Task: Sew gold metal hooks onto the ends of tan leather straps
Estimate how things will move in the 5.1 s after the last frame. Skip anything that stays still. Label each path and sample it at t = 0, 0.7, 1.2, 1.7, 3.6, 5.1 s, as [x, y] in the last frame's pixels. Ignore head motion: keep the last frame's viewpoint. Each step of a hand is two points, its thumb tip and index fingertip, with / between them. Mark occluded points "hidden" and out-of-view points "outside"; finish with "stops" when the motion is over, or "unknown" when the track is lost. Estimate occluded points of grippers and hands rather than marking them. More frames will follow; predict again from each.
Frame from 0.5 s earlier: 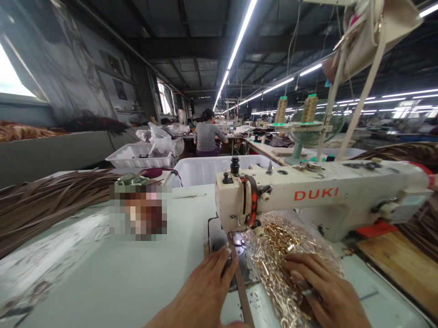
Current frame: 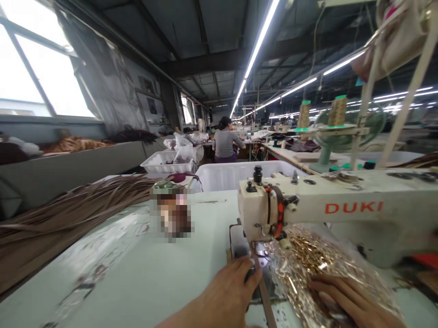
tan leather strap: [264, 293] [260, 274] [253, 250] [245, 245] [254, 283] hidden
left hand: outside/[263, 273] [266, 299]/[263, 267] [257, 261]/[259, 245] [256, 256]/[260, 248] [264, 326]/[259, 258] unknown

